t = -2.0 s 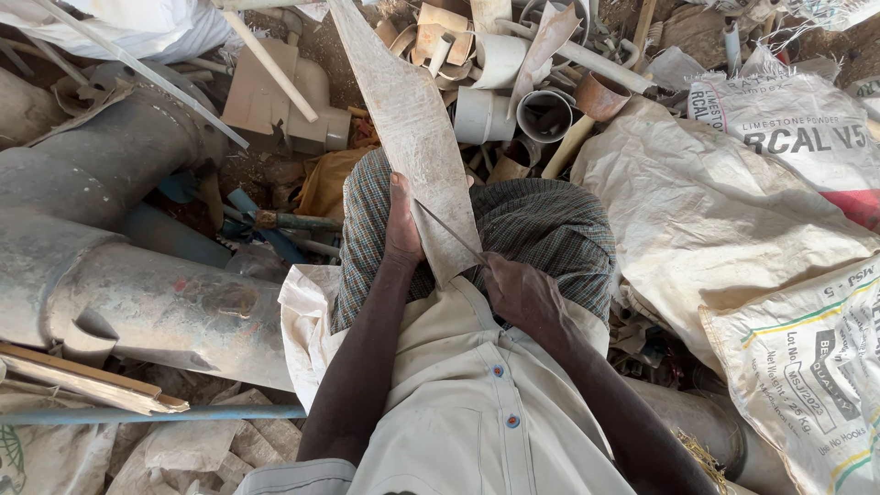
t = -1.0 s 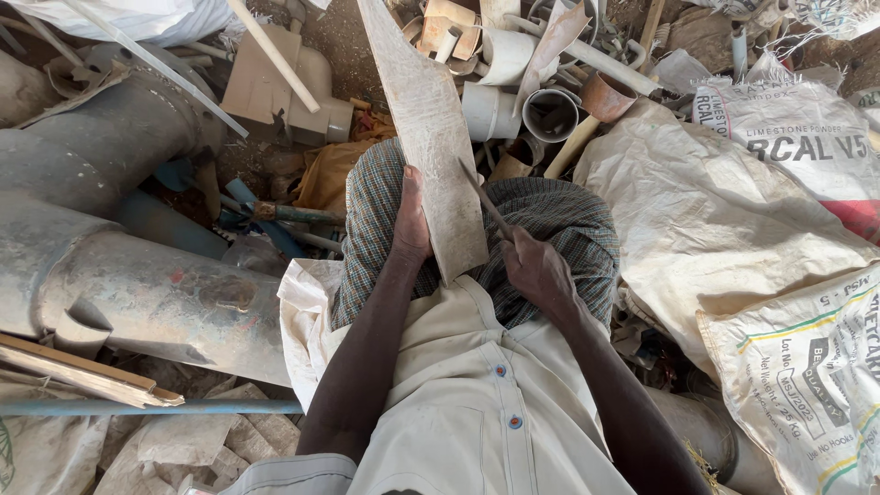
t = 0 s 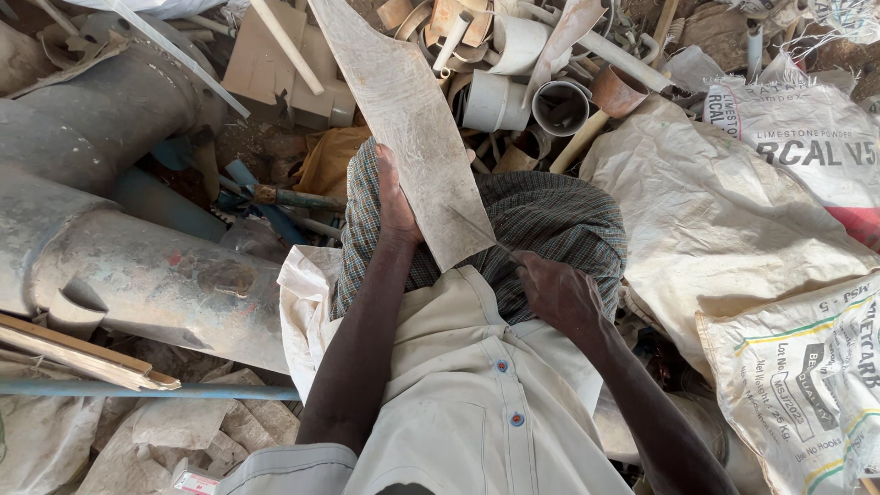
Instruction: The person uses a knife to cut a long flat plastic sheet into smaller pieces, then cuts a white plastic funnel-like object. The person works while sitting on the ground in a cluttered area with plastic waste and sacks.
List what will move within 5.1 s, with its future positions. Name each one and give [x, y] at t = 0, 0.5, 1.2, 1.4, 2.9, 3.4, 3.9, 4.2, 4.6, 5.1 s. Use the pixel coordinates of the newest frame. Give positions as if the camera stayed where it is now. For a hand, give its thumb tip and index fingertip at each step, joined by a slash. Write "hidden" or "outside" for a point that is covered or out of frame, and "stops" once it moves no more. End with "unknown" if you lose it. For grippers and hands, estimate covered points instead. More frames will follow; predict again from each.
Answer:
long flat off-white plastic sheet: [414, 124] [414, 121] [422, 121] [429, 119] [422, 119] [458, 123] [453, 123] [452, 122] [447, 100] [328, 128]
knife with green handle: [506, 250] [527, 238] [519, 234] [503, 253] [517, 241] [545, 213] [539, 222] [512, 239] [551, 212] [543, 226]
left hand: [372, 152]/[430, 129] [379, 151]/[427, 129] [393, 148]/[436, 133] [396, 146]/[439, 132] [391, 151]/[437, 127] [434, 153]/[468, 143] [424, 150]/[441, 138] [425, 149]/[453, 138] [428, 156]/[448, 131] [326, 193]/[361, 144]
right hand: [516, 268]/[514, 252] [535, 259]/[534, 252] [529, 259]/[527, 250] [518, 270]/[515, 256] [523, 259]/[522, 239] [558, 222]/[561, 215] [547, 234]/[549, 231] [527, 250]/[526, 241] [557, 229]/[560, 244] [550, 240]/[553, 239]

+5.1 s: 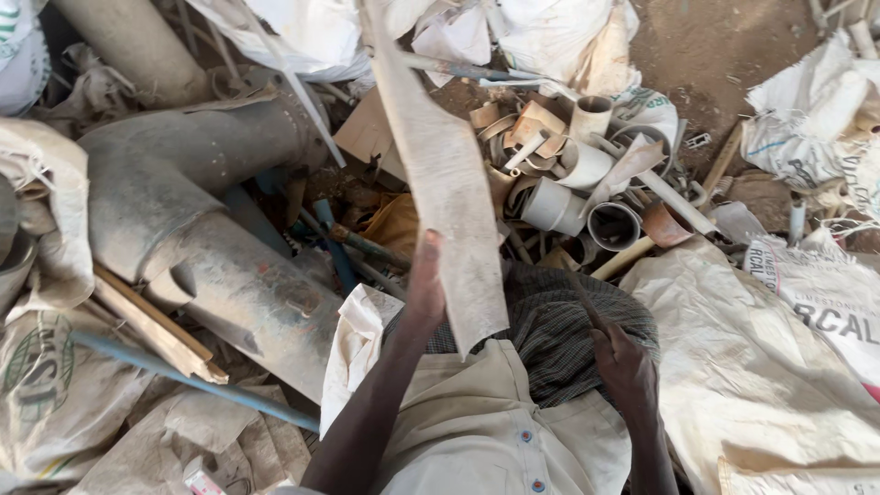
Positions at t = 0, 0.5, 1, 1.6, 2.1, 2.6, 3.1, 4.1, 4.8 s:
long flat off-white plastic sheet: [443, 186] [326, 143] [394, 172] hidden hidden hidden hidden hidden hidden
knife with green handle: [593, 315] [599, 306] [586, 306] [615, 300] [614, 321] [611, 315] [618, 326] [637, 314] [641, 319]
white funnel-like plastic pipe fitting: [554, 208] [554, 208] [554, 208] [554, 208] [554, 208] [554, 208] [554, 208] [522, 192] [561, 200]
left hand: [430, 235]/[459, 204] [377, 229]/[333, 159] outside outside [514, 214]/[503, 193] [482, 230]/[486, 214] [504, 224]/[503, 212] [529, 196]/[518, 197] [529, 196]/[532, 198]
right hand: [598, 330]/[599, 330] [600, 324]/[602, 316] [594, 324]/[595, 315] [622, 321]/[622, 310] [620, 332]/[617, 323] [613, 330]/[611, 337] [620, 337]/[618, 343] [637, 318]/[627, 331] [641, 329]/[628, 336]

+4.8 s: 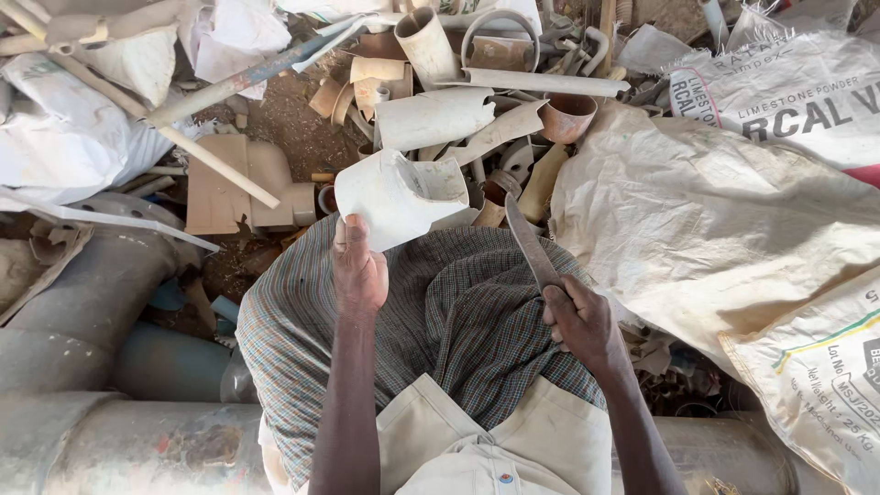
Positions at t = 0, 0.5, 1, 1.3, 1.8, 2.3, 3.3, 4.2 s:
knife with green handle: [547, 275] [532, 314] [552, 381] [558, 395] [523, 393] [528, 379] [507, 376] [467, 402]
white funnel-like plastic pipe fitting: [396, 198] [430, 293] [516, 317] [525, 333] [481, 322] [466, 292] [419, 282] [413, 282]
left hand: [355, 222]/[371, 208] [381, 286]/[379, 309] [495, 310]/[484, 297] [478, 316]/[432, 258] [425, 330]/[449, 275] [403, 316]/[454, 271] [355, 329]/[396, 264] [346, 316]/[401, 258]
right hand: [550, 290]/[544, 299] [543, 333]/[541, 320] [561, 396]/[557, 395] [564, 407]/[567, 426] [538, 409]/[542, 409] [537, 400]/[541, 382] [503, 410]/[505, 364] [477, 427]/[478, 379]

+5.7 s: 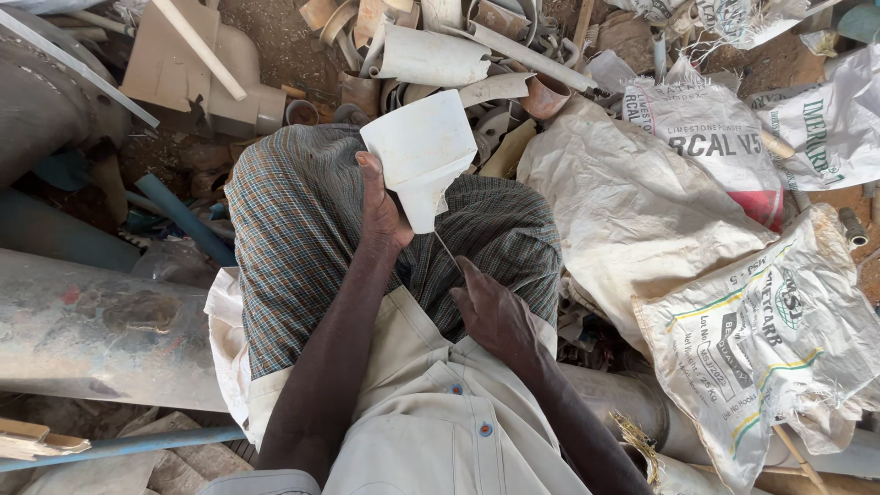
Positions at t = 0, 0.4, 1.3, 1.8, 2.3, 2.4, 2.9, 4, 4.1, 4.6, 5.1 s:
knife with green handle: [457, 264] [451, 265] [468, 244] [452, 266] [470, 244] [454, 261] [461, 262] [454, 268] [468, 258] [484, 249] [487, 243]
white funnel-like plastic pipe fitting: [419, 154] [418, 147] [400, 143] [404, 149] [403, 147] [407, 152] [399, 148] [403, 153] [408, 151] [413, 157] [429, 164]
left hand: [358, 162]/[397, 144] [348, 162]/[400, 137] [331, 161]/[374, 127] [330, 157]/[372, 130] [326, 159]/[366, 132] [330, 158]/[370, 132] [325, 157]/[387, 119] [332, 154]/[377, 135] [334, 156]/[374, 136] [341, 153]/[389, 134] [354, 151]/[386, 137]
right hand: [463, 276]/[471, 244] [453, 281]/[462, 249] [468, 284]/[474, 257] [456, 280]/[461, 250] [461, 272]/[472, 245] [452, 277]/[460, 246] [464, 280]/[468, 251] [463, 288]/[464, 264] [471, 279]/[472, 256] [486, 270]/[492, 234] [492, 259]/[496, 225]

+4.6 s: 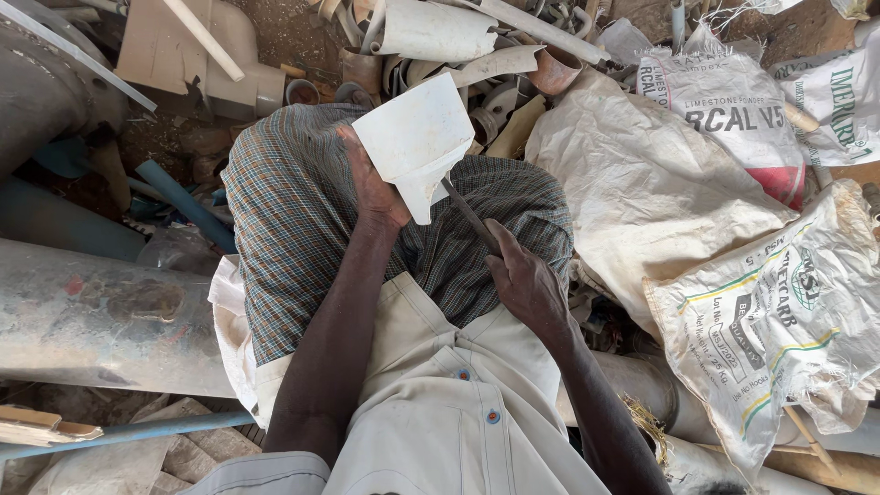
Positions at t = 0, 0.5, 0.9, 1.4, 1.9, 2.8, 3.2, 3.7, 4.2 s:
knife with green handle: [488, 238] [492, 232] [484, 235] [477, 237] [484, 240] [463, 254] [464, 250] [459, 263] [454, 262]
white funnel-like plastic pipe fitting: [415, 142] [432, 149] [438, 154] [432, 152] [425, 147] [413, 143] stops
left hand: [341, 138]/[391, 118] [354, 136]/[388, 121] [364, 137]/[384, 116] [357, 135]/[385, 118] [344, 135]/[380, 116] stops
right hand: [490, 259]/[497, 222] [496, 248]/[500, 213] [489, 248]/[491, 214] [491, 259]/[491, 227] [497, 259]/[497, 227] [473, 272]/[470, 237] [480, 269]/[478, 235] [464, 266]/[467, 234] [460, 267]/[456, 236]

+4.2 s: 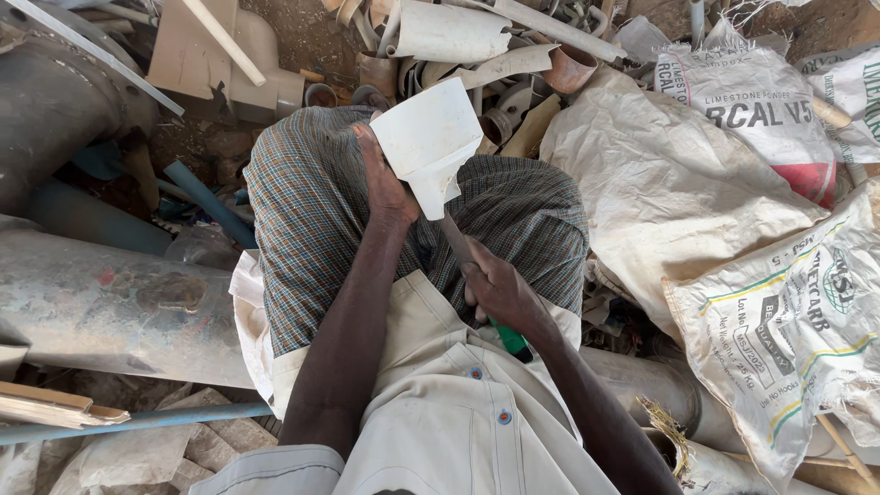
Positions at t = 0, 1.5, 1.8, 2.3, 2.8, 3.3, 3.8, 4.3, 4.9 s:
knife with green handle: [465, 257] [521, 280] [513, 285] [517, 249] [466, 232] [464, 225] [469, 241] [476, 243] [485, 226]
white funnel-like plastic pipe fitting: [428, 142] [484, 204] [439, 215] [246, 5] [81, 340] [13, 307] [95, 317] [374, 112] [417, 157]
left hand: [356, 135]/[392, 120] [463, 179]/[453, 180] [418, 204]/[402, 206] [243, 105]/[223, 116] [106, 331]/[74, 303] [69, 310]/[39, 307] [101, 329]/[90, 320] [319, 152]/[338, 125] [393, 154]/[411, 151]
right hand: [471, 262]/[466, 232] [523, 286]/[508, 273] [511, 289]/[496, 284] [514, 261]/[502, 253] [462, 242]/[448, 230] [465, 237]/[454, 233] [469, 251]/[458, 231] [477, 254]/[470, 230] [486, 238]/[485, 211]

